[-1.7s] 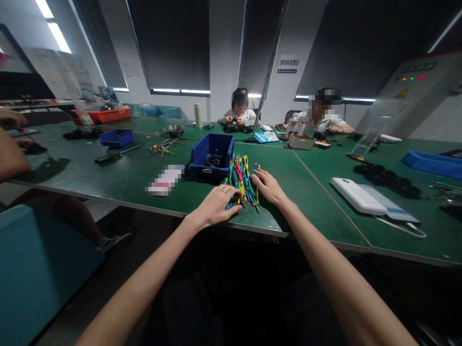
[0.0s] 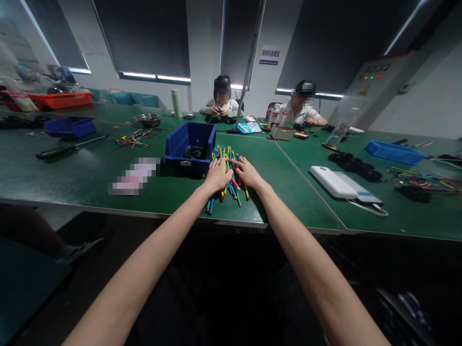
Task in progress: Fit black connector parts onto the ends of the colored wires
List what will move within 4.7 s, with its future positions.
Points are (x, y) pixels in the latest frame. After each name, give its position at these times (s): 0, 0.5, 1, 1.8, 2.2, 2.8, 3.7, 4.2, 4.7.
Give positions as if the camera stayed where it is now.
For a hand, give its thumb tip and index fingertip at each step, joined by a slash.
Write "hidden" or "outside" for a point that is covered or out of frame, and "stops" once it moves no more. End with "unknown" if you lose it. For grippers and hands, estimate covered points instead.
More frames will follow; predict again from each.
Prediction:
left hand: (229, 170)/(229, 160) (230, 172)/(229, 160) (228, 174)/(239, 162) (229, 171)/(226, 161) (235, 170)/(237, 162) (235, 172)/(238, 166) (231, 177)/(236, 168) (236, 172)/(231, 164) (239, 174)/(231, 163)

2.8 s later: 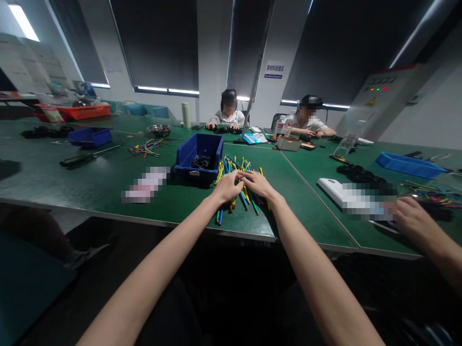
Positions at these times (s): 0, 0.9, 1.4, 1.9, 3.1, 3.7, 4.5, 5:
left hand: (243, 183)/(245, 177) (238, 187)/(243, 179) (243, 183)/(237, 175) (246, 185)/(238, 173) (244, 183)/(232, 174) (244, 178)/(243, 170) (238, 180)/(237, 172) (245, 181)/(237, 173)
right hand: (240, 179)/(238, 174) (250, 178)/(245, 170) (245, 179)/(242, 169) (243, 180)/(245, 171) (242, 177)/(239, 172) (243, 181)/(242, 171) (244, 181)/(247, 171) (246, 179)/(252, 170)

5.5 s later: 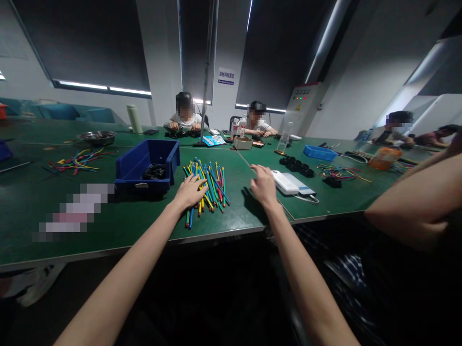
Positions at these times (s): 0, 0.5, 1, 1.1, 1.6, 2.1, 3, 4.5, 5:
left hand: (207, 187)/(207, 181) (207, 185)/(206, 179) (206, 185)/(207, 181) (204, 185)/(205, 181) (204, 189)/(201, 176) (201, 183)/(195, 176) (202, 185)/(196, 176) (208, 186)/(203, 180) (204, 183)/(200, 176)
right hand: (256, 179)/(253, 167) (303, 189)/(303, 180) (209, 172)/(204, 171) (206, 178)/(202, 175) (207, 180)/(203, 173) (210, 181)/(214, 172) (208, 182)/(212, 174) (217, 177)/(215, 180) (205, 181)/(201, 181)

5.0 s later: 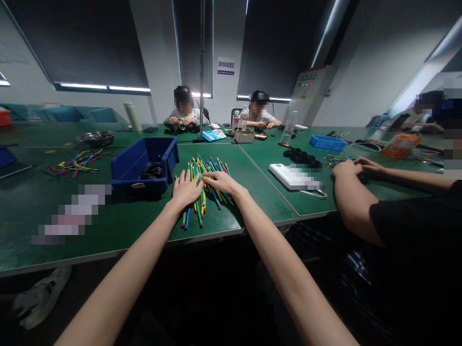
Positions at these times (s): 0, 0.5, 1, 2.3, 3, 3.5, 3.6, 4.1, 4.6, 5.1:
left hand: (203, 180)/(199, 173) (206, 185)/(203, 176) (209, 184)/(204, 175) (206, 180)/(207, 178) (211, 184)/(213, 178) (216, 190)/(217, 182) (216, 191)/(217, 182) (210, 186)/(210, 175) (205, 188)/(207, 179) (196, 214)/(195, 188)
right hand: (204, 179)/(200, 178) (210, 179)/(206, 175) (211, 180)/(208, 172) (208, 184)/(208, 173) (219, 176)/(214, 174) (219, 175)/(217, 166) (217, 176)/(216, 168) (218, 170)/(216, 166) (228, 166)/(227, 165) (219, 166)/(223, 162)

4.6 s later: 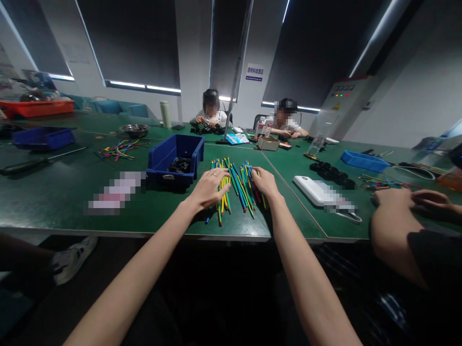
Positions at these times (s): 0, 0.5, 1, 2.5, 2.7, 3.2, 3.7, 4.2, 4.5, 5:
pile of colored wires: (234, 188) (227, 188) (221, 187) (201, 188) (204, 188) (206, 191) stops
yellow wire: hidden hidden hidden hidden hidden hidden (228, 167) (245, 167) (244, 169) (238, 166)
left hand: (230, 189)/(232, 180) (219, 213)/(219, 187) (195, 176)/(190, 170) (184, 173)/(188, 170) (185, 174)/(188, 173) (184, 175)/(185, 173) (184, 174)/(185, 172) (183, 175)/(186, 174) (184, 173)/(187, 168) (186, 172)/(185, 168)
right hand: (253, 171)/(251, 170) (243, 170)/(246, 166) (224, 170)/(231, 168) (200, 188)/(199, 178) (201, 185)/(201, 178) (214, 165)/(211, 175) (226, 164)/(222, 164) (238, 166)/(240, 162) (239, 167)/(240, 162) (232, 168)/(234, 162)

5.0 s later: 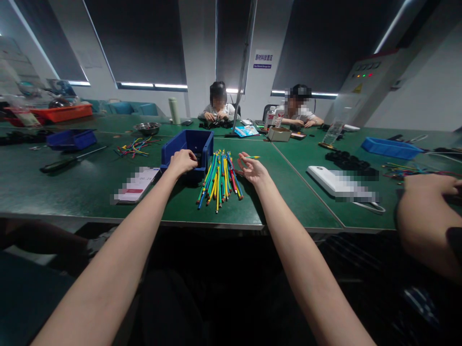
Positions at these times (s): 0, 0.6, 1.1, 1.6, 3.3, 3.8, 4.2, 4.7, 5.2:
yellow wire: (248, 158) (250, 153) (253, 160) (247, 159) hidden (250, 169) (247, 171) stops
small black connector: (196, 158) (195, 158) (195, 157) (196, 158) (235, 162) (235, 167) stops
left hand: (197, 165)/(196, 161) (195, 164)/(196, 163) (197, 163)/(196, 160) (196, 161)/(195, 159) (235, 163)/(236, 164) (236, 167)/(238, 167) (238, 170)/(238, 169) stops

